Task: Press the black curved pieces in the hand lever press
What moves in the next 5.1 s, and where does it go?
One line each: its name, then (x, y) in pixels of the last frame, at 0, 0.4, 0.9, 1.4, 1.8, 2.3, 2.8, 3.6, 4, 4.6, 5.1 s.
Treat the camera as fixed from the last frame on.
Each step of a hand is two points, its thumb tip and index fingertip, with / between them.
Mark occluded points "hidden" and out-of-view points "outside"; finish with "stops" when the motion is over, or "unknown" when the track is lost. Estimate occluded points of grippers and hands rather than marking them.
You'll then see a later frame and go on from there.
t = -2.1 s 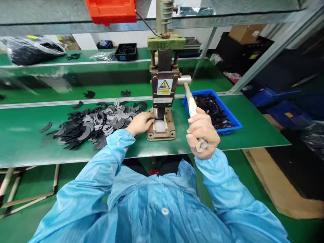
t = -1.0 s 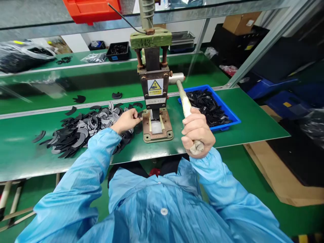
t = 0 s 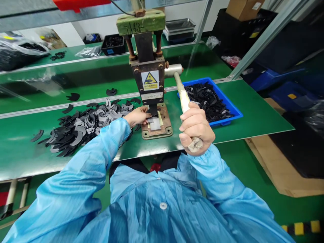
tape-wrapped press lever: (185, 103) (185, 102) (184, 103) (184, 103) (184, 103) (183, 103) (183, 102) (180, 101) (178, 97) (210, 42) (210, 42)
gray-black curved piece: (149, 115) (153, 117) (153, 117) (153, 117) (153, 117) (153, 117) (153, 117) (153, 117) (153, 117) (158, 133) (159, 138)
gray-black curved piece: hidden hidden hidden (135, 119) (140, 120) (146, 115) (146, 115) (146, 115) (146, 117) (141, 134) (146, 139)
left hand: (155, 116)/(150, 114) (148, 116)/(146, 115) (139, 129)/(133, 124) (137, 125)/(134, 126) (142, 125)/(137, 126) (149, 115)/(145, 115) (150, 116)/(143, 116) (151, 118)/(146, 115) (152, 116)/(145, 117) (143, 136)/(140, 138) (151, 140)/(145, 143)
right hand: (177, 135)/(183, 137) (177, 136)/(184, 137) (177, 134)/(183, 135) (178, 135)/(183, 136) (178, 135)/(183, 136) (178, 135)/(183, 136) (180, 135)/(183, 136) (179, 135)/(186, 135) (183, 124)/(189, 116) (146, 143)/(150, 135) (150, 144)/(153, 140)

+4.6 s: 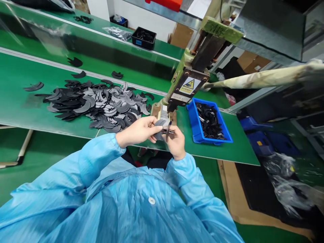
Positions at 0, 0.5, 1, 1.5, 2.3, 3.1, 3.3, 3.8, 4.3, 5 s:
gray-black curved piece: (168, 131) (170, 135) (165, 134) (168, 136) (156, 83) stops
gray-black curved piece: (160, 126) (163, 132) (161, 135) (163, 136) hidden hidden hidden hidden hidden hidden
thin black plastic strip: hidden hidden hidden hidden hidden hidden hidden (227, 132) (224, 138) (189, 149)
left hand: (167, 128)/(158, 129) (172, 134)/(162, 135) (165, 133)/(157, 132) (170, 133)/(163, 134) (154, 79)/(151, 80) (156, 139)/(147, 145) (156, 141)/(147, 145) (156, 141)/(148, 146) (158, 142)/(151, 146) (168, 156)/(171, 152)
right hand: (162, 135)/(164, 130) (164, 137)/(165, 136) (165, 139)/(164, 136) (168, 139)/(168, 136) (181, 141)/(179, 139) (218, 132)/(216, 130) (220, 130)/(223, 128) (219, 131)/(219, 129) (207, 137)/(206, 134) (172, 152)/(173, 144)

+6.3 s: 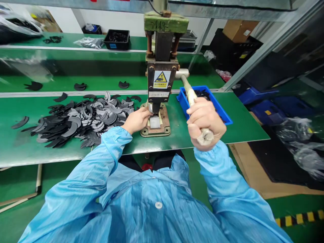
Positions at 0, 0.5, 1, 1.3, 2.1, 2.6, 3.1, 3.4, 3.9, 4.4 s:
gray-black curved piece: hidden (130, 108) (135, 109) (137, 112) (149, 111) (150, 113) (153, 115) stops
left hand: (149, 116)/(153, 115) (129, 112)/(131, 108) (135, 111)/(138, 108) (137, 115)/(140, 108) (152, 113)/(147, 114) (156, 115)/(152, 112) (137, 104)/(135, 104) (122, 126)/(123, 121) (121, 124)/(123, 118) (127, 118)/(124, 117)
right hand: (188, 126)/(193, 130) (184, 129)/(188, 132) stops

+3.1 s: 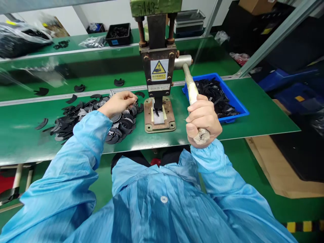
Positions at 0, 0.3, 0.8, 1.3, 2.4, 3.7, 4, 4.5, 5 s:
tape-wrapped press lever: (193, 94) (192, 93) (192, 92) (191, 92) (191, 93) (191, 91) (209, 59) (234, 21) (234, 21)
gray-black curved piece: (157, 111) (157, 111) (157, 111) (157, 111) (157, 111) (157, 111) (157, 111) (158, 121) (158, 131)
gray-black curved piece: hidden hidden hidden (130, 108) (151, 107) (151, 108) (151, 111) (146, 123) (148, 131)
left hand: (138, 100)/(137, 101) (126, 123)/(128, 118) (125, 121)/(128, 115) (131, 115)/(128, 115) (152, 107)/(150, 110) (155, 108)/(153, 109) (152, 109)/(151, 110) (148, 122)/(142, 125) (154, 127)/(147, 132)
right hand: (186, 124)/(190, 125) (186, 125)/(191, 125) (186, 124)/(191, 125) (186, 124)/(190, 125) (185, 123)/(191, 125) (185, 124)/(191, 124) (215, 82)/(238, 25) (157, 128)/(159, 118) (156, 134)/(155, 130)

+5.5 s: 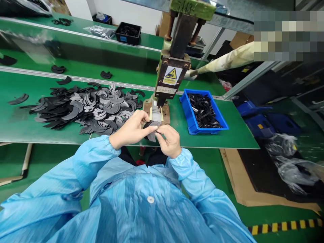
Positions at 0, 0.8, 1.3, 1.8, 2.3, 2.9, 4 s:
gray-black curved piece: (154, 130) (140, 78) (139, 74) stops
thin black plastic strip: hidden hidden hidden hidden (200, 110) (181, 131) (157, 141)
left hand: (155, 127)/(148, 123) (139, 77)/(138, 79) (136, 84)/(136, 88) (148, 134)/(145, 141) (148, 133)/(145, 140) (153, 138)/(155, 131) (153, 144)/(156, 141)
right hand: (156, 135)/(154, 132) (174, 131)/(172, 127) (175, 132)/(169, 130) (206, 118)/(206, 113) (196, 110)/(200, 108) (184, 128)/(180, 128) (160, 138)/(159, 141)

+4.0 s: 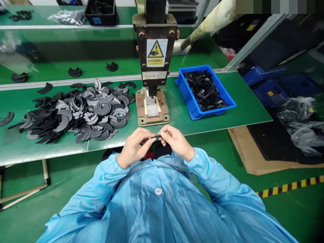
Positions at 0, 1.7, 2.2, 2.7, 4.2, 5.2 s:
tape-wrapped press lever: (215, 18) (191, 84) (191, 87) (190, 84) stops
thin black plastic strip: (157, 137) (154, 99) (154, 99) (154, 99) hidden hidden
gray-black curved piece: hidden (132, 83) (133, 78) (135, 70) (149, 99) (153, 102)
left hand: (154, 141)/(156, 137) (128, 85)/(128, 81) unknown
right hand: (159, 133)/(159, 135) (189, 114)/(188, 116) (190, 114)/(191, 116) (187, 113)/(190, 115) stops

